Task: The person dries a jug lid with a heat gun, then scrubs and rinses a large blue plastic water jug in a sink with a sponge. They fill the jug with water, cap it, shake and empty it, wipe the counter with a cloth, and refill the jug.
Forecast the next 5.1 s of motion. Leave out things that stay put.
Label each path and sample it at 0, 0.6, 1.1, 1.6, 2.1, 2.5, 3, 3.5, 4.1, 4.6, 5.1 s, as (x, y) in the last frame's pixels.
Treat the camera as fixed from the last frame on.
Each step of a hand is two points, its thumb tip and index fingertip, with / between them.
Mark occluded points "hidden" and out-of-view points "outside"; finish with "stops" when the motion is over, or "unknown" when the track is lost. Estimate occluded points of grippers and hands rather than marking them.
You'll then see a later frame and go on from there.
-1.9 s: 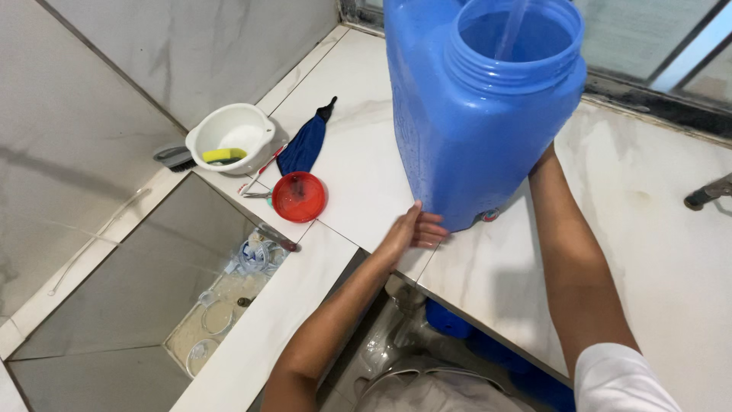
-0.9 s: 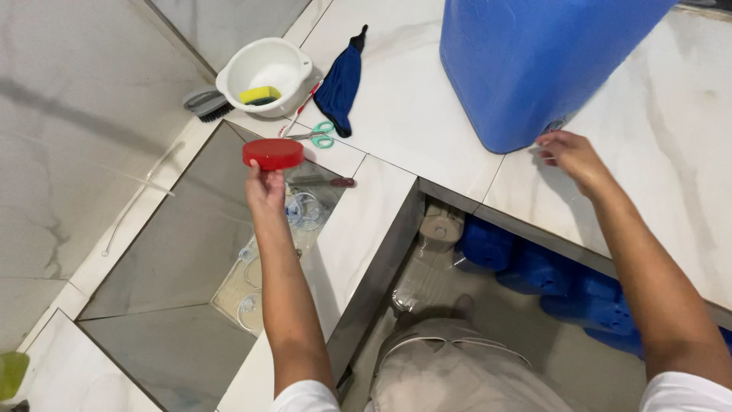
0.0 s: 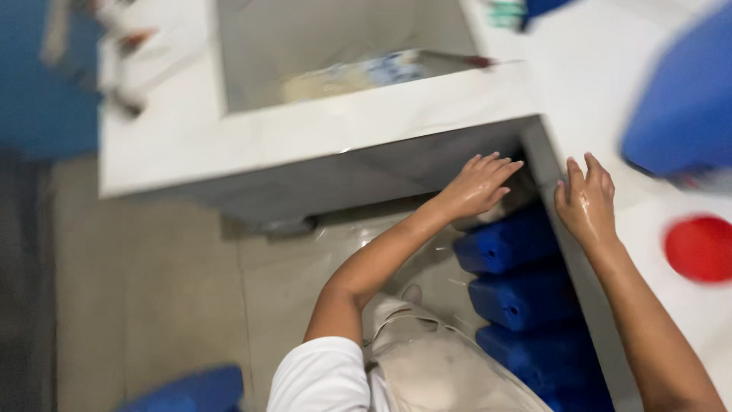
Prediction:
large blue plastic water jug: hidden outside outside outside outside (25, 49) (329, 16) (380, 48) (386, 63) stops
blue jug lid: hidden outside outside outside outside (181, 265) outside (434, 27) (440, 46) stops
scissors with mint green handles: (504, 11) (504, 11) (504, 11) (504, 11) (504, 11) (504, 11) (489, 32) (494, 38) (459, 44) (474, 18) (431, 27)
clear plastic seal ring: hidden outside outside outside outside (197, 253) outside (432, 47) (437, 68) (438, 71) (439, 76)
small white plastic cap seal: hidden hidden outside outside (293, 383) (279, 264) (258, 69) (319, 96) (323, 103) stops
left hand: (505, 192)/(518, 163) (182, 405)/(171, 409) outside outside outside outside (333, 35)/(314, 25) (392, 90)/(381, 78) (397, 102)/(387, 91) stops
right hand: (560, 187)/(571, 163) (206, 295)/(190, 292) outside (189, 396)/(183, 397) (234, 213)/(223, 208) (414, 60)/(412, 54) (508, 41)/(506, 35) (491, 64)/(500, 63) (474, 52)/(454, 84) (462, 36)/(459, 59) (444, 56)/(445, 40)

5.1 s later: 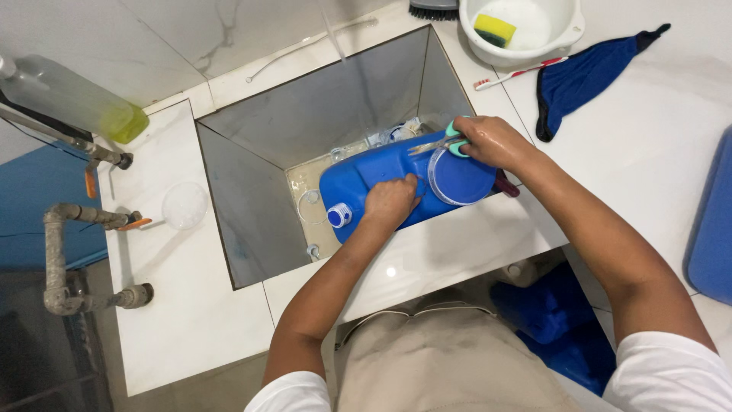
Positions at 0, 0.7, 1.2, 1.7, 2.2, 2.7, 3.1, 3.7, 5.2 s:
large blue plastic water jug: (400, 183) (399, 185) (399, 186) (401, 183) (369, 178) (340, 167) (340, 155) (338, 158) (344, 154)
blue jug lid: (463, 173) (463, 173) (463, 173) (464, 174) (418, 148) (266, 125) (259, 120) (258, 125) (273, 110)
scissors with mint green handles: (446, 141) (447, 136) (445, 134) (463, 129) (423, 71) (322, 33) (383, 105) (389, 144) (385, 133)
clear plastic seal ring: (461, 174) (461, 174) (461, 175) (462, 175) (422, 154) (360, 112) hidden hidden hidden
small white plastic cap seal: (339, 215) (339, 215) (340, 216) (340, 218) (302, 219) (361, 189) (373, 123) (371, 129) (381, 155)
left hand: (418, 199)/(407, 188) (417, 198)/(407, 188) (418, 199)/(407, 189) (420, 201)/(408, 190) (380, 183)/(358, 178) (319, 139)/(319, 141) (316, 98)/(316, 102) (314, 108)/(316, 112) (332, 114)/(335, 118)
right hand: (462, 149)/(460, 132) (463, 145)/(458, 130) (457, 143)/(453, 128) (474, 141)/(475, 132) (437, 84)/(444, 73) (340, 49)/(347, 41) (388, 108)/(402, 130) (389, 146)/(400, 168) (393, 147)/(390, 136)

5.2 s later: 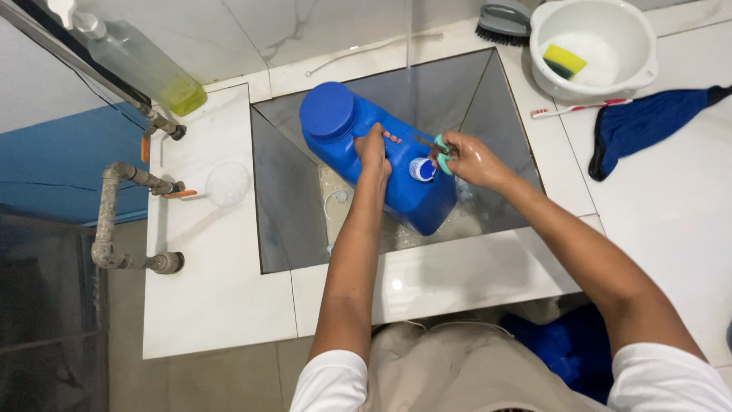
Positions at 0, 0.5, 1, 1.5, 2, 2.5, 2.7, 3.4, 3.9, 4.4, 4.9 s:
large blue plastic water jug: (387, 162) (390, 160) (384, 165) (381, 167) (385, 164) (394, 182) (395, 184) (414, 169) (411, 179) (389, 186) (371, 172)
blue jug lid: (327, 110) (331, 108) (319, 117) (321, 131) (330, 125) (380, 117) (427, 138) (471, 102) (470, 118) (412, 134) (324, 123)
scissors with mint green handles: (438, 150) (434, 149) (461, 87) (459, 144) (525, 149) (576, 185) stops
yellow and green sponge: (564, 62) (564, 62) (564, 62) (564, 62) (564, 62) (564, 62) (568, 42) (448, 84) (411, 116) (406, 91) (345, 189)
small white plastic cap seal: (422, 169) (424, 170) (461, 96) hidden hidden hidden hidden hidden hidden hidden hidden
left hand: (382, 123)/(384, 127) (387, 123)/(389, 128) (376, 127)/(377, 129) (385, 126)/(381, 125) (391, 129)/(387, 129) (369, 179)/(366, 166) (385, 186)/(380, 163) (433, 154)/(410, 148) (427, 173)/(406, 171) (389, 174)/(368, 175) (332, 160)/(319, 174)
right hand: (437, 164)/(436, 152) (439, 162)/(436, 151) (468, 106)/(472, 90) (446, 156)/(460, 151) (519, 157)/(542, 143) (543, 54)/(556, 47) (549, 50)/(559, 41) (443, 104)/(438, 88) (421, 130)/(417, 123) (415, 108)/(410, 110) (364, 212)/(354, 196)

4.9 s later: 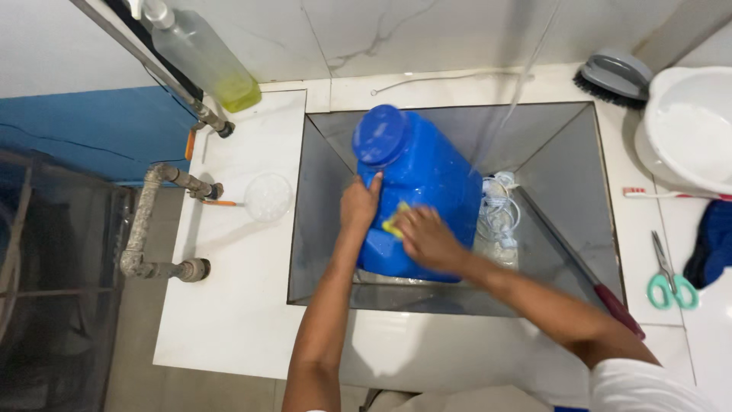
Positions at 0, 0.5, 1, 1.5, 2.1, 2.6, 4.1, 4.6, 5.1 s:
large blue plastic water jug: (417, 195) (398, 212) (399, 215) (422, 223) (416, 222) (417, 221) (429, 208) (452, 207) (473, 204)
blue jug lid: (379, 134) (336, 159) (337, 162) (406, 228) (364, 262) (331, 243) (381, 240) (388, 211) (448, 210)
yellow and green sponge: (397, 221) (423, 248) (445, 221) hidden hidden (426, 139) (658, 107) (704, 137) (704, 137)
left hand: (380, 175)/(362, 186) (346, 189)/(333, 204) (340, 190)/(335, 207) (369, 184)/(365, 174) (396, 189)/(378, 164) (403, 211)/(395, 184) (414, 161)/(399, 143) (468, 164)/(461, 140) (510, 133)/(499, 132)
right hand: (405, 240)/(397, 220) (421, 231)/(418, 229) (432, 224)/(432, 219) (451, 191)/(450, 196) (406, 138)/(410, 136) (438, 147)/(431, 148) (642, 129)/(644, 116) (482, 102)/(473, 113) (494, 84)/(482, 99)

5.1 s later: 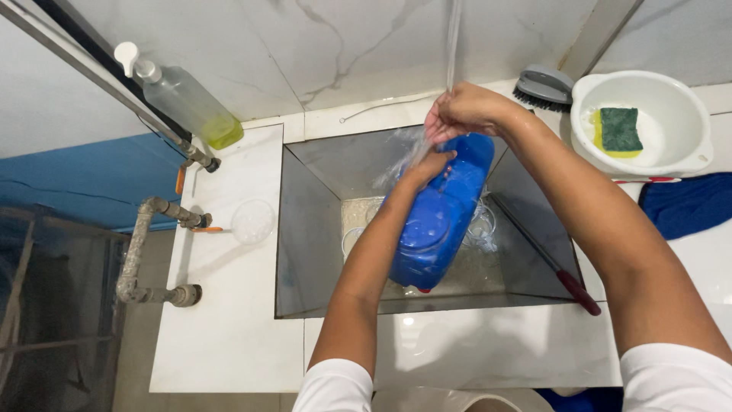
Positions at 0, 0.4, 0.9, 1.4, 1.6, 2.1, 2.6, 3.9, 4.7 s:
large blue plastic water jug: (443, 212) (430, 213) (402, 221) (423, 213) (436, 201) (452, 208) (445, 216) (435, 224) (458, 226)
blue jug lid: (421, 220) (461, 203) (390, 165) (457, 160) (481, 146) (498, 151) (506, 177) (497, 125) (430, 144)
left hand: (465, 145)/(457, 146) (417, 153)/(398, 153) (359, 178)/(353, 200) (417, 186)/(402, 171) (446, 166)/(431, 150) (475, 178)/(455, 171) (436, 196)/(432, 183) (422, 214)/(420, 201) (454, 225)/(450, 208)
right hand: (440, 104)/(432, 117) (440, 113)/(435, 123) (440, 108)/(436, 120) (439, 95)/(433, 109) (441, 93)/(431, 103) (452, 70)/(448, 76) (464, 195)/(463, 181) (519, 106)/(485, 97) (459, 102)/(461, 117)

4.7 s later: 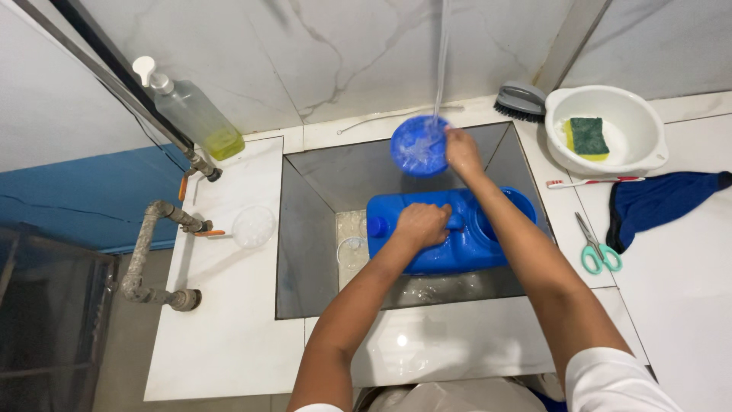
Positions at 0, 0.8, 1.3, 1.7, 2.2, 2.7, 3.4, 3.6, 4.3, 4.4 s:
large blue plastic water jug: (448, 232) (416, 219) (418, 215) (403, 221) (426, 210) (426, 216) (386, 166) (339, 167) (334, 140) (350, 164)
blue jug lid: (422, 145) (478, 168) (600, 234) stops
left hand: (445, 231)/(441, 215) (411, 188)/(393, 181) (418, 186)/(397, 182) (384, 197)/(369, 201) (424, 178)/(407, 174) (410, 189)/(411, 196) (292, 232)/(311, 230) (210, 251)/(238, 243) (207, 229)/(223, 215) (223, 239)/(240, 229)
right hand: (446, 117)/(448, 131) (476, 153)/(472, 143) (496, 158)/(492, 160) (433, 135)/(426, 143) (437, 102)/(428, 111) (428, 190)/(422, 159) (418, 59)/(431, 33) (412, 73)/(428, 49) (424, 45)/(432, 40) (410, 74)/(432, 74)

